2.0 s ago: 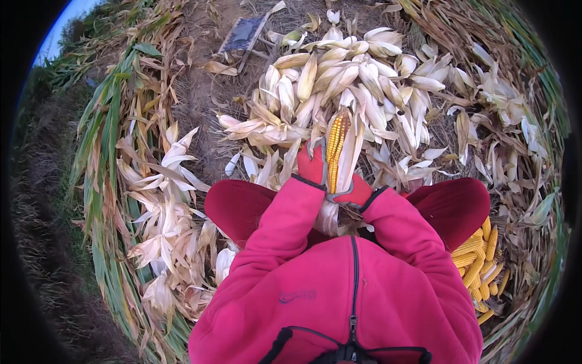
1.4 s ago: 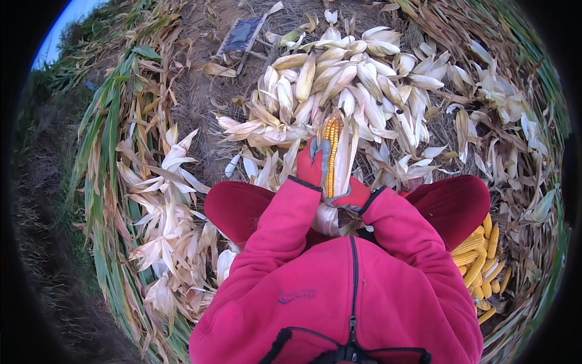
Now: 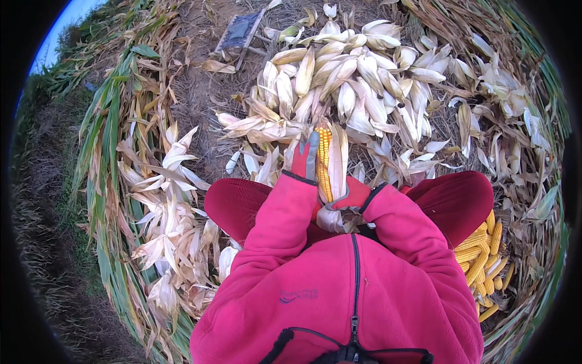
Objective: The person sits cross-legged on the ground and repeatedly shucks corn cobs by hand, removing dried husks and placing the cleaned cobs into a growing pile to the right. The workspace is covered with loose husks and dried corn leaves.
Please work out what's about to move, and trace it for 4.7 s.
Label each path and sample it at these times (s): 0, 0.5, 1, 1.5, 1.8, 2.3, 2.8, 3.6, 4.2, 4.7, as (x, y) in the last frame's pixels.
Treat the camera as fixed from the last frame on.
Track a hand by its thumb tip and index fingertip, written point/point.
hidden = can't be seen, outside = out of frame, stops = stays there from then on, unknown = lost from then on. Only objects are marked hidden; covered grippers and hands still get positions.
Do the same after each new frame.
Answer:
large yellow corn cob: (326, 164) (325, 163) (327, 164) (342, 162) (378, 151) (397, 138) (370, 140) (376, 154) (379, 155) (348, 157)
pale dried corn husk: (337, 173) (339, 174) (340, 175) (336, 201) (342, 173) (352, 159) (342, 198) (341, 203) (350, 205) (354, 173)
left hand: (303, 130)/(323, 127) (301, 130)/(318, 129) (308, 131)/(321, 133) (307, 134)/(321, 139) (291, 132)/(299, 143) (291, 138)/(284, 136) (353, 183)/(350, 160) (351, 193)/(353, 170) (367, 185)/(358, 151) (348, 182)/(351, 158)
right hand: (333, 210)/(324, 180) (333, 210)/(323, 184) (333, 211)/(324, 186) (335, 168)/(338, 148) (387, 133)/(373, 130) (408, 123)/(403, 123) (380, 128)/(383, 121) (420, 119)/(408, 116) (410, 122)/(397, 123) (379, 126)/(367, 123)

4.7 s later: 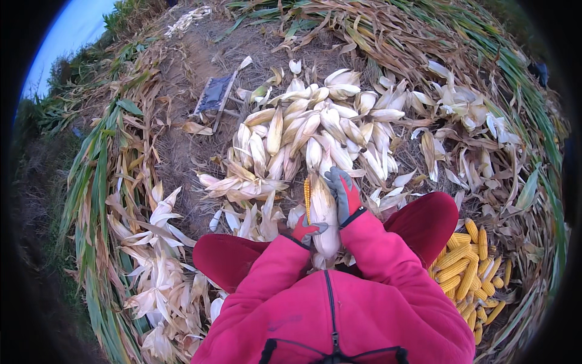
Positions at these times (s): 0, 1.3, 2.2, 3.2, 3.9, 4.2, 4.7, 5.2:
large yellow corn cob: (317, 206) (319, 211) (317, 213) (313, 209) (254, 199) (287, 204) (284, 221) (319, 205)
pale dried corn husk: (325, 218) (328, 220) (328, 230) (326, 226) (306, 232) (317, 250) (316, 260) (309, 246)
left hand: (321, 227)/(321, 206) (302, 207)/(322, 195) (313, 226)/(316, 211) (295, 202)/(321, 192) (258, 190)/(249, 189) (263, 197)/(282, 186) (252, 200)/(272, 188) (269, 197)/(283, 211)
right hand: (340, 174)/(331, 173) (341, 183)/(336, 183) (336, 189)/(336, 187) (345, 183)/(336, 187) (318, 212)/(327, 192) (304, 240)/(305, 208) (306, 250)/(291, 233) (317, 205)/(318, 195)

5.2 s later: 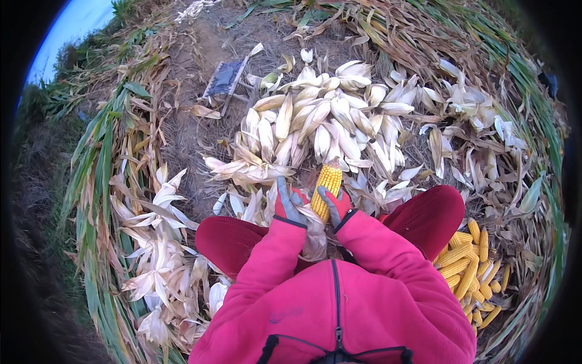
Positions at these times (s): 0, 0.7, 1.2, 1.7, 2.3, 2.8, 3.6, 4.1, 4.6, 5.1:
large yellow corn cob: (326, 191) (340, 182) (331, 196) (349, 180) (351, 190) (363, 176) hidden hidden hidden hidden
pale dried corn husk: (314, 232) (332, 236) (345, 251) (351, 243) (188, 240) (161, 296) hidden hidden hidden hidden
small yellow corn cob: hidden hidden hidden hidden hidden hidden hidden hidden (289, 183) (308, 186)
left hand: (276, 180)/(289, 195) (342, 215)/(329, 181) (353, 238)/(353, 219) (353, 235)/(353, 222) (189, 239)/(168, 232) (174, 238)/(155, 230) (235, 176)/(218, 158) (230, 160)/(221, 146) (229, 164)/(220, 144) (234, 159)/(227, 149)
right hand: (323, 191)/(325, 181) (340, 180)/(341, 166) (329, 209)/(326, 173) (347, 170)/(336, 170) (365, 170)/(352, 170) (378, 161)/(365, 158) (503, 189)/(490, 156) (295, 195)/(295, 187) (288, 191)/(294, 177) (310, 191)/(307, 198)

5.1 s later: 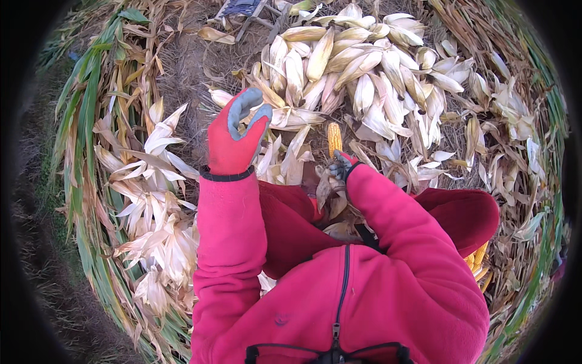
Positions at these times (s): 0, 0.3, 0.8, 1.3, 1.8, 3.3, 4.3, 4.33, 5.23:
small yellow corn cob: (335, 141) (369, 117) (530, 292) hidden hidden hidden hidden hidden hidden
yellow corn cob with pinkish tip: hidden hidden hidden hidden hidden (389, 155) (369, 158) stops
left hand: (268, 113)/(256, 95) (316, 136)/(309, 119) (316, 137)/(311, 121) (332, 140)/(323, 119) (289, 111)/(283, 96) (355, 175)/(351, 134) (364, 182)/(350, 149) (363, 181)/(349, 147) (374, 170)/(367, 148)
right hand: (336, 148)/(330, 154) (368, 127)/(351, 130) (545, 238)/(550, 222) (431, 135)/(433, 139) (338, 174)/(346, 161) (387, 174)/(390, 166) (394, 150)/(388, 153) (396, 150)/(388, 152) (409, 139)/(383, 128)

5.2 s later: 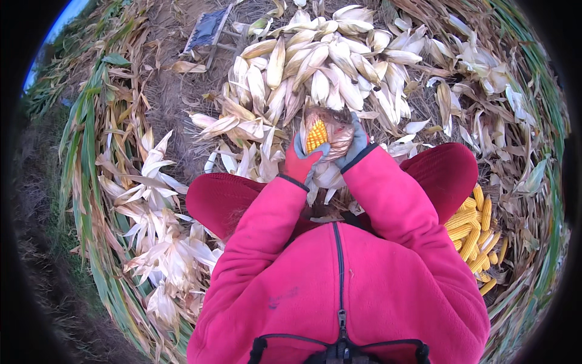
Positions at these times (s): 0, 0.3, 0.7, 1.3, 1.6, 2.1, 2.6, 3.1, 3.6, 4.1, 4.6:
yellow corn cob with pinkish tip: (317, 138) (275, 140) (286, 140) (301, 156) (304, 155) (302, 161) (307, 150) (366, 121) (340, 136) (331, 149) (301, 166)
pale dried corn husk with silk: (338, 141) (316, 172) (320, 173) (331, 203) (331, 205) (330, 205) (320, 194) (317, 152) (328, 189) (340, 206) (340, 207)
left hand: (323, 146)/(314, 129) (261, 122)/(272, 118) (284, 128)/(272, 125) (270, 126)/(276, 131) (271, 127)/(279, 127) (262, 120)/(281, 130) (254, 129)/(270, 141) (245, 127)/(256, 126) (335, 150)/(332, 134) (352, 177)/(347, 164) (350, 173)/(346, 158)
right hand: (351, 110)/(323, 107) (336, 139)/(316, 146) (319, 157)/(333, 125) (309, 189)/(311, 159) (315, 190)/(305, 168) (317, 198)/(302, 181) (301, 165)/(311, 136) (382, 103)/(378, 102) (335, 122)/(334, 114) (319, 145)/(321, 126) (307, 186)/(305, 146)

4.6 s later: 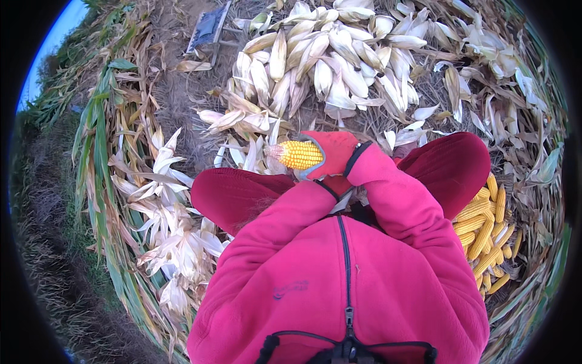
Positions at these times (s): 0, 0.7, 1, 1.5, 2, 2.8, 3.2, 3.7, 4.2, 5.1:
yellow corn cob with pinkish tip: (302, 155) (358, 108) (456, 86) hidden hidden hidden hidden hidden hidden hidden
pale dried corn husk with silk: (347, 197) (325, 160) (150, 210) (156, 241) hidden hidden hidden hidden hidden hidden
unshucked corn ear with pinkish husk: (211, 116) (211, 116) (211, 116) (211, 116) (212, 113) (185, 157) (182, 169) (195, 164) (236, 83) (332, 134)
left hand: (356, 161)/(351, 146) (335, 157)/(327, 145) (127, 225)/(127, 223) (166, 165)/(148, 170) (216, 128)/(208, 117) (194, 155)/(176, 158) (242, 128)/(231, 112) (197, 157)/(191, 154) (251, 103)/(248, 72) (332, 164)/(319, 136)
right hand: (308, 174)/(306, 134) (368, 99)/(347, 109) (475, 91)/(455, 70) (544, 145)/(532, 106) (498, 95)/(483, 76) (474, 79)/(462, 73) (451, 75)/(436, 64) (443, 67)/(433, 63) (316, 117)/(309, 111) (343, 126)/(346, 130)

